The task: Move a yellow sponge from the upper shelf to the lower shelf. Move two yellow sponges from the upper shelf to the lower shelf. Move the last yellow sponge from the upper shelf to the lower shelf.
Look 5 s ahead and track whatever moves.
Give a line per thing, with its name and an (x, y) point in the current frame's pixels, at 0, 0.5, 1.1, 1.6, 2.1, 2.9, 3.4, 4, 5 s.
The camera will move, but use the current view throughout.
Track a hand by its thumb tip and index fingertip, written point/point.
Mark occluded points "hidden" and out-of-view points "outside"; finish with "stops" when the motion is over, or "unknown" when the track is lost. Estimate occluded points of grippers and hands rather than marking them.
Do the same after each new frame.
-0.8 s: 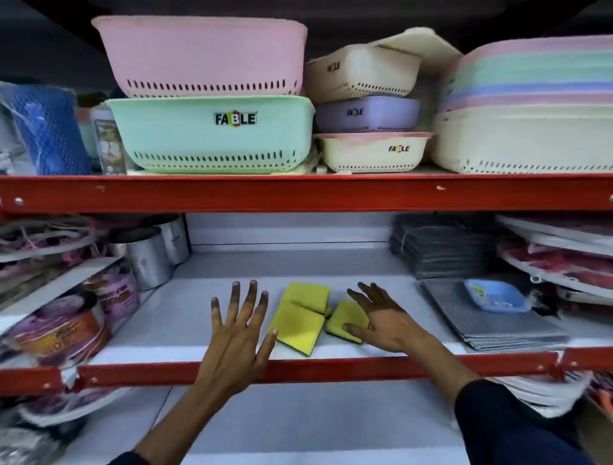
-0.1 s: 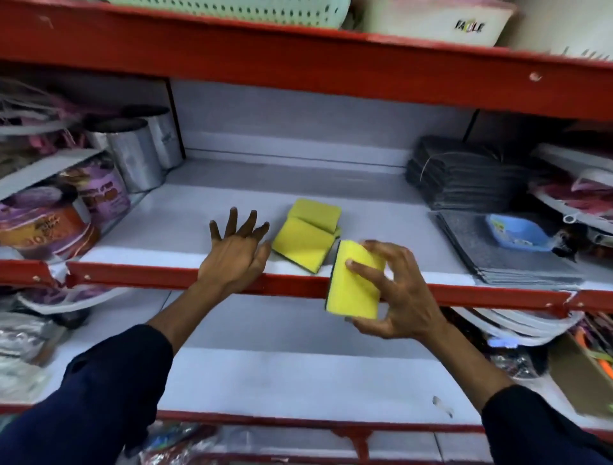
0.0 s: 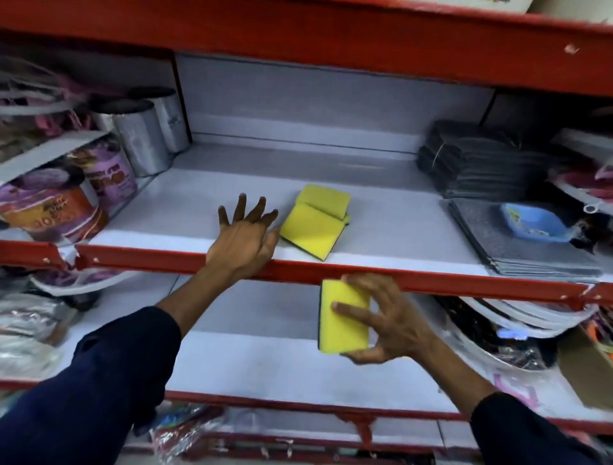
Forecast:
yellow sponge: (344, 316) (289, 363) stops
yellow sponge: (312, 230) (312, 230) (312, 230) (330, 225) (359, 321) (324, 359) stops
yellow sponge: (324, 200) (324, 200) (324, 200) (324, 200) (324, 200) (324, 200) (325, 203) (345, 210) (353, 369)
right hand: (339, 349)/(333, 298) (283, 387)/(279, 342) (321, 229)/(325, 202) (331, 221)/(344, 189) (371, 323)/(370, 290) (348, 313)/(346, 301) (318, 221)/(332, 185) (333, 232)/(338, 181) (352, 392)/(350, 339)

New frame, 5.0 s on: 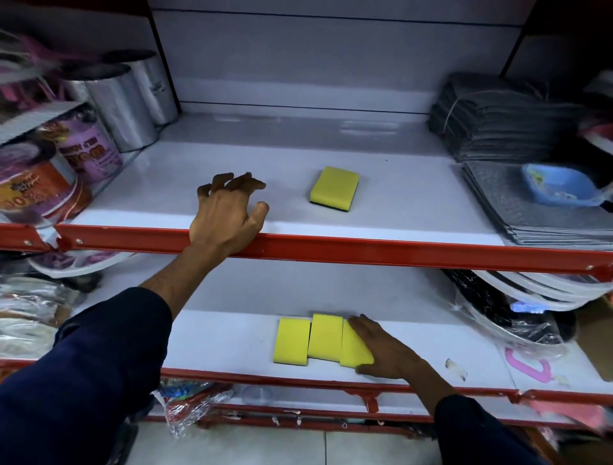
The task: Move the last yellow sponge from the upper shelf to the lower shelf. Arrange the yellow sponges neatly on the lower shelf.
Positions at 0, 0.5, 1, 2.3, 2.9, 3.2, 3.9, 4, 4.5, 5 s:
yellow sponge: (326, 337) (326, 337) (326, 337) (326, 337) (324, 337) (317, 344) (319, 351) (318, 350) (327, 357) (326, 357)
yellow sponge: (356, 345) (357, 345) (357, 345) (357, 345) (359, 346) (356, 354) (360, 359) stops
yellow sponge: (335, 188) (335, 188) (332, 184) (393, 345) (393, 355) (395, 360) stops
left hand: (259, 203)/(262, 188) (261, 205)/(263, 188) (260, 204)/(261, 187) (283, 232)/(286, 213) (350, 351)/(360, 328) (350, 364)/(356, 339) (327, 352)/(340, 320) (311, 355)/(325, 322) (328, 369)/(329, 337) (280, 357)/(281, 330)
right hand: (356, 368)/(354, 316) (358, 252)/(353, 225) (319, 203)/(337, 158) (389, 363)/(393, 317) (397, 370)/(388, 346) (395, 375)/(388, 350) (391, 374)/(384, 348) (390, 375)/(384, 349) stops

